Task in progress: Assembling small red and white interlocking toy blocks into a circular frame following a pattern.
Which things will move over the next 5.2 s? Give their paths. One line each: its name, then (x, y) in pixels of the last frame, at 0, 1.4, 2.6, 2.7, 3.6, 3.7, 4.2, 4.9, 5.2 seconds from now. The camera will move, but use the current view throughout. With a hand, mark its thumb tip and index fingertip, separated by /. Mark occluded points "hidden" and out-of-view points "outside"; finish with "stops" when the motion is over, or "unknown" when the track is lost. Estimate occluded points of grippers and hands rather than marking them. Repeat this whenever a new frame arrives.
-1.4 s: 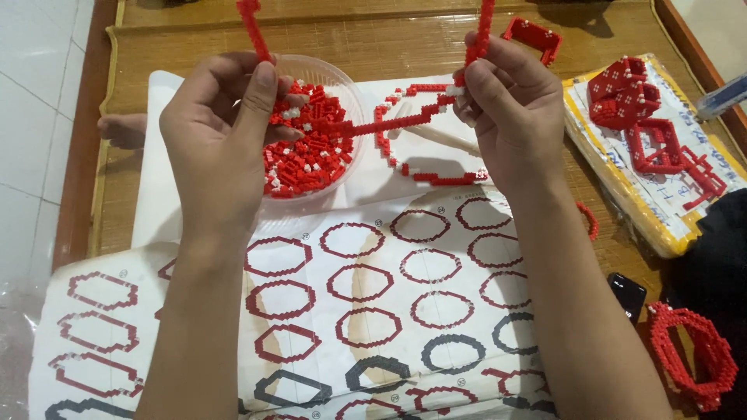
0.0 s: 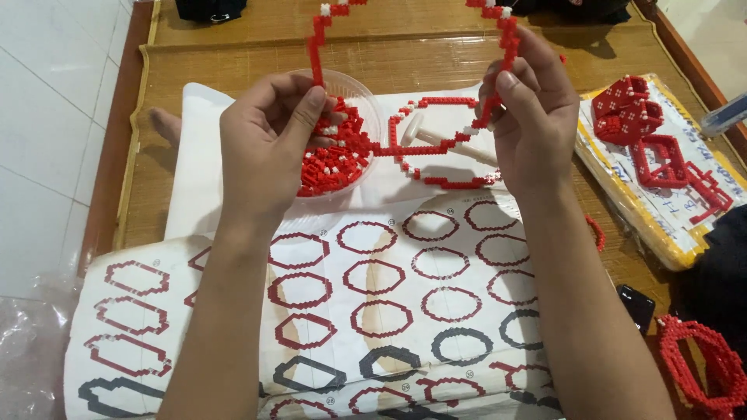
red and white block ring: (413, 68) (402, 88) (402, 92) (403, 92) (403, 89) stops
left hand: (318, 90)/(322, 88) (302, 77)/(313, 78) (292, 85)/(320, 80) (299, 90)/(321, 81) (305, 97)/(317, 68) (305, 96)/(318, 70) (300, 92)/(316, 70) (305, 98)/(310, 58) (306, 100)/(310, 56)
right hand: (499, 82)/(514, 31) (493, 88)/(495, 47) (504, 73)/(489, 62) (504, 73)/(490, 63) (506, 71)/(491, 60) stops

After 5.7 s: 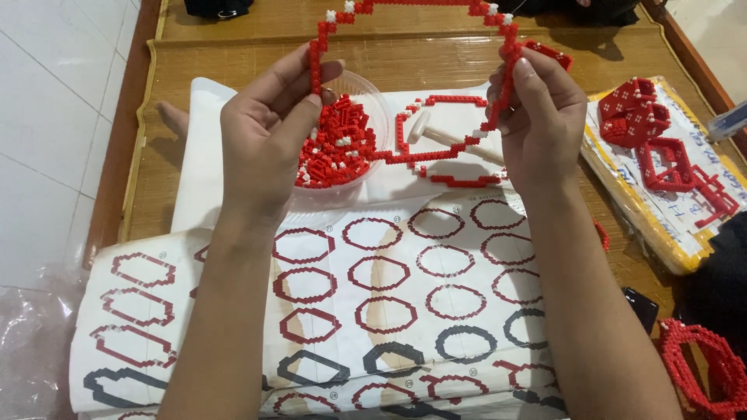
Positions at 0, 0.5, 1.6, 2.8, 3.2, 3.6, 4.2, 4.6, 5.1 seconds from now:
red and white block ring: (413, 77) (414, 76) (423, 88) (419, 88) (414, 87) (413, 83) (411, 80) stops
left hand: (317, 98)/(318, 45) (317, 98)/(316, 41) (337, 112)/(333, 53) (336, 106)/(327, 49) (332, 104)/(320, 50) (329, 101)/(320, 49) stops
right hand: (520, 64)/(507, 55) (521, 66)/(508, 55) (523, 69)/(508, 68) (515, 76)/(500, 51) (511, 75)/(509, 41) (510, 74)/(517, 62) (508, 78)/(514, 59) stops

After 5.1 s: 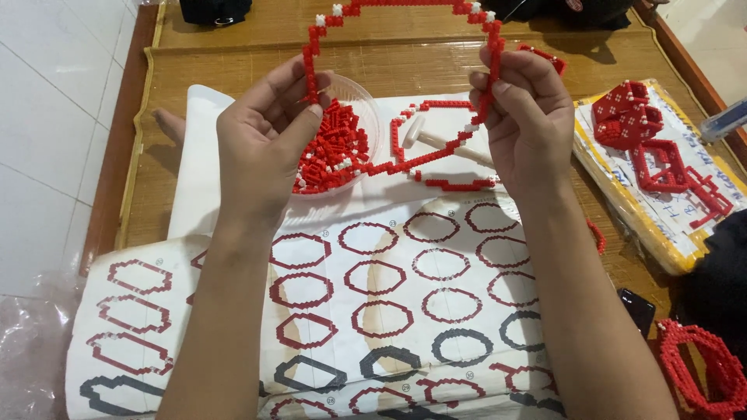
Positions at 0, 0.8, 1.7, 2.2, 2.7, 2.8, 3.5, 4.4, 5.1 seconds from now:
red and white block ring: (403, 84) (396, 81) (391, 65) (409, 58) (408, 58) (401, 58) (400, 59) (405, 57) (410, 52)
left hand: (319, 108)/(310, 59) (315, 105)/(305, 58) (312, 101)/(297, 50) (301, 95)/(304, 46) (320, 97)/(314, 56) (316, 94)/(308, 56) (305, 86)/(301, 54) (307, 87)/(306, 59) (301, 84)/(310, 61)
right hand: (496, 85)/(504, 61) (491, 95)/(496, 52) (484, 103)/(492, 46) (496, 95)/(516, 33) (498, 93)/(515, 33) (502, 97)/(511, 35) (500, 96)/(509, 34) (494, 91)/(514, 34) (498, 88)/(519, 30)

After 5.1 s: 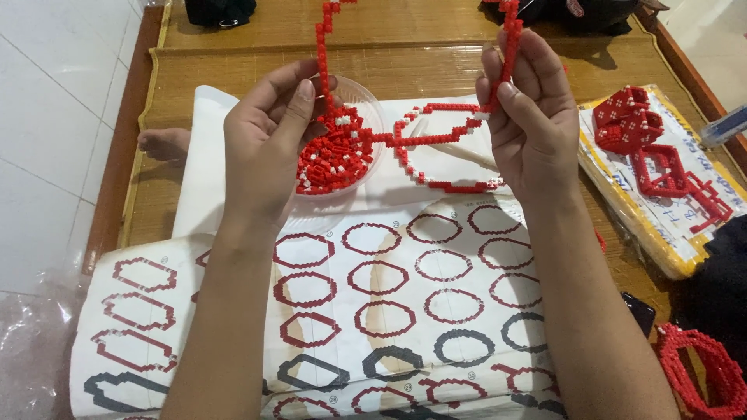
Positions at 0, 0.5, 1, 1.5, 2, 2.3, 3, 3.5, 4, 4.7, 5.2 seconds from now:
red and white block ring: (417, 56) (418, 53) (373, 302) (402, 295) stops
left hand: (310, 86)/(318, 64) (339, 94)/(320, 53) (328, 220)/(344, 205) (357, 234)/(372, 219) (343, 251)/(345, 230) (343, 246)/(343, 228) (344, 243)/(343, 227) (342, 245)/(343, 227) (344, 242)/(344, 225) (342, 244)/(343, 225) (351, 250)/(340, 236)
right hand: (502, 92)/(523, 36) (498, 97)/(523, 35) (453, 160)/(431, 136) (362, 137)/(353, 136) (352, 128)/(339, 141) (356, 131)/(344, 139) (355, 131)/(348, 138) (338, 133)/(333, 149) (345, 133)/(332, 135) (329, 132)/(321, 142) (359, 199)/(352, 196)

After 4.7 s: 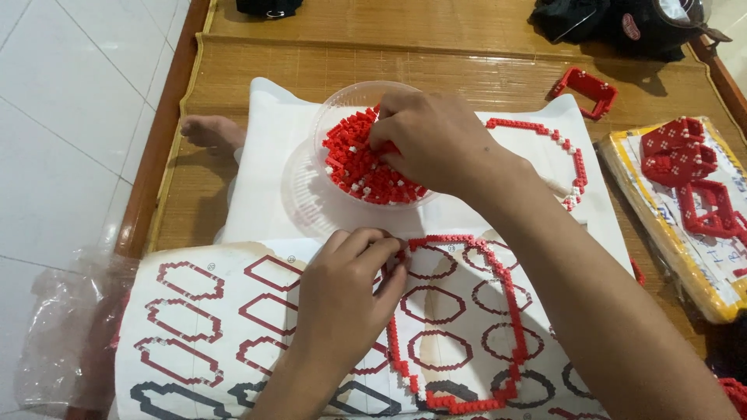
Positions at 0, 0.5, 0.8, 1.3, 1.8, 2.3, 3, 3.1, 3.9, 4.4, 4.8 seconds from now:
red and white block ring: (453, 324) (457, 328) (459, 331) (467, 339) (468, 343) (468, 345) stops
small red block: hidden (424, 211) (439, 268) stops
left hand: (400, 264)/(401, 245) (408, 271)/(397, 255) (408, 268)/(411, 247) (417, 285)/(417, 267) stops
right hand: (388, 142)/(377, 152) (428, 221)/(422, 218) (449, 278)/(440, 273) (447, 271)/(437, 265) (447, 268)/(441, 260) stops

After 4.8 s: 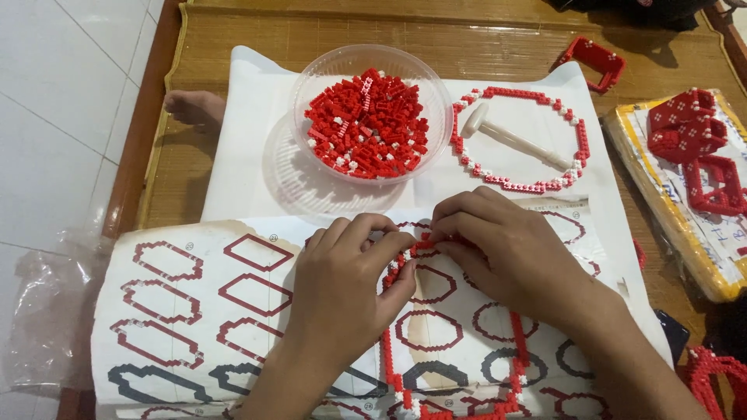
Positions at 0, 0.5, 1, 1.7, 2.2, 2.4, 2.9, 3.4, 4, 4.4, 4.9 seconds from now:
red and white block ring: (453, 328) (453, 329) (455, 328) (461, 329) (461, 329) (461, 329) (462, 329) (466, 329) (463, 331) (463, 332) (472, 224)
left hand: (408, 262)/(410, 243) (392, 273)/(404, 254) (426, 253)/(415, 240) (420, 252)/(422, 241) (421, 252)/(421, 242) (421, 253)/(421, 245) (419, 253)/(417, 246) (417, 253)/(418, 251) (416, 250)/(417, 253) (418, 254)/(417, 247) (385, 201)/(385, 171)
right hand: (440, 242)/(437, 239) (434, 238)/(430, 240) (444, 246)/(434, 223) (443, 245)/(432, 231) (442, 244)/(424, 233) (444, 242)/(424, 234) (442, 242)/(422, 236) (439, 239)/(421, 238) (440, 244)/(418, 240) (454, 242)/(426, 235) (628, 131)/(532, 150)

